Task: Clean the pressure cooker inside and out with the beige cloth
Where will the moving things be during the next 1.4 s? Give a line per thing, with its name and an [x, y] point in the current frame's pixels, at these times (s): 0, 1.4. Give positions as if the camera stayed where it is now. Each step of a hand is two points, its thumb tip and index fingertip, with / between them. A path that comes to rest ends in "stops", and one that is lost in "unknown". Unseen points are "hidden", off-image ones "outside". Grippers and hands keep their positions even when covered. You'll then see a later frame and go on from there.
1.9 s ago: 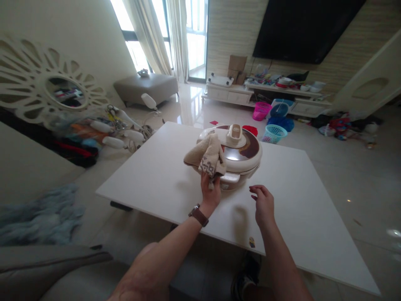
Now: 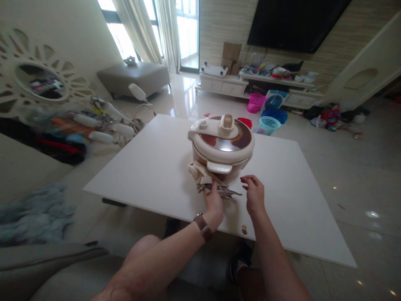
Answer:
beige patterned cloth: [209, 180] [217, 200]
left hand: [214, 181]/[214, 179] [206, 170]/[214, 176]
right hand: [244, 179]/[242, 180] [243, 189]/[233, 185]

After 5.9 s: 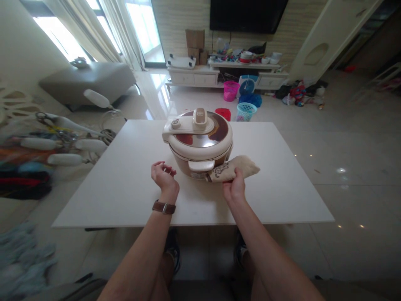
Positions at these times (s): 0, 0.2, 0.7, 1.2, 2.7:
beige patterned cloth: [234, 170] [222, 173] [228, 161] [234, 158] [211, 144]
pressure cooker body: [199, 161] [199, 161] [199, 161] [198, 160] [186, 161]
left hand: [164, 166]/[162, 163] [166, 166]/[163, 163] [176, 165]/[183, 167] [200, 163]/[202, 171] [192, 163]/[203, 173]
right hand: [235, 168]/[232, 164] [227, 170]/[227, 165] [217, 168]/[223, 161] [220, 166]/[224, 161] [204, 166]/[202, 149]

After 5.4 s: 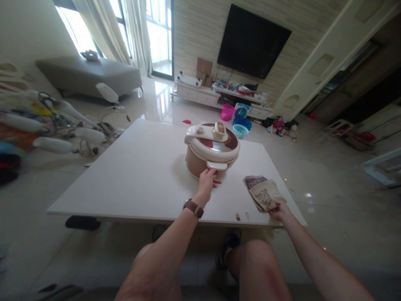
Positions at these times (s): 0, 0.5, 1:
pressure cooker body: [209, 161] [207, 162] [196, 160]
pressure cooker lid: [214, 140] [213, 140] [198, 136]
left hand: [214, 169]/[216, 171] [218, 165]/[220, 171] [176, 152]/[178, 158]
right hand: [275, 195]/[273, 193] [282, 170]/[285, 172] [209, 131]/[207, 120]

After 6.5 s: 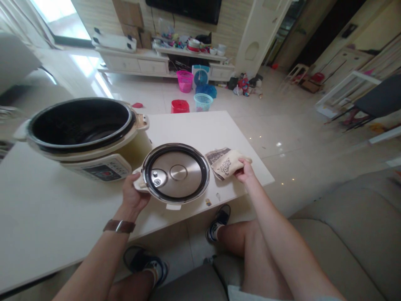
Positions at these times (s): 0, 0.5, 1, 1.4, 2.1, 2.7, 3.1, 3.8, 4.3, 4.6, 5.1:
beige patterned cloth: [226, 163] [180, 167] [176, 167] [191, 153] [193, 156] [195, 160] [210, 143] [195, 170] [200, 142] [183, 165] [183, 166]
left hand: [141, 174]/[145, 168] [147, 176]/[150, 171] [148, 169]/[151, 169] [147, 169]/[151, 168] [148, 167]/[152, 166] [145, 166]/[149, 165] [147, 166]/[151, 164] stops
right hand: [238, 160]/[238, 159] [181, 179]/[178, 170] [176, 177]/[173, 171] [185, 159]/[185, 156] unknown

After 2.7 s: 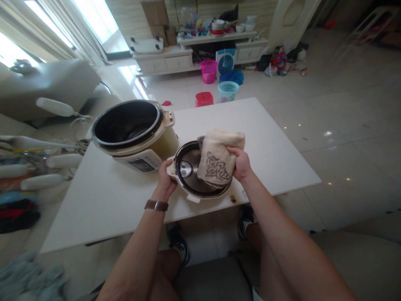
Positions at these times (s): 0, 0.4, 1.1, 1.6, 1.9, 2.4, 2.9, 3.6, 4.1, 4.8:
beige patterned cloth: [219, 156] [236, 137] [219, 165] [225, 136] [207, 160] [206, 161] [232, 149] [224, 159] [228, 145] [208, 157]
left hand: [173, 160]/[176, 159] [174, 160]/[178, 158] [176, 159]/[180, 158] [176, 160]/[179, 159] [176, 160]/[180, 158] [176, 160]/[180, 158] [176, 160]/[179, 159] [181, 160]/[183, 159] [179, 160]/[182, 159] [177, 157]/[181, 158]
right hand: [226, 149]/[222, 146] [225, 149]/[225, 142] [215, 164]/[214, 166] [220, 154]/[216, 144] [206, 177]/[197, 167] [212, 180]/[200, 163] [236, 147]/[232, 146] [226, 166]/[220, 163] [229, 148]/[227, 139] [215, 154]/[210, 152]

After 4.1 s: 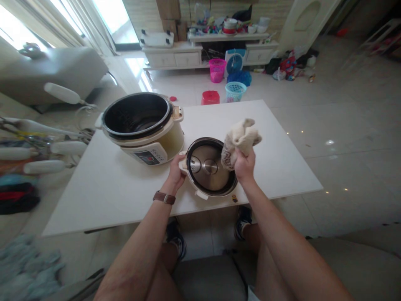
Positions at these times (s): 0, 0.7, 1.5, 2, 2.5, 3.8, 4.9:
beige patterned cloth: [240, 143] [216, 154] [208, 160] [207, 159] [207, 160] [201, 166] [205, 160]
right hand: [235, 148]/[235, 139] [221, 153]/[216, 150] [206, 162]/[202, 158] [208, 160]/[205, 159] [207, 161]/[203, 158] [199, 175]/[195, 176] [205, 168]/[202, 166]

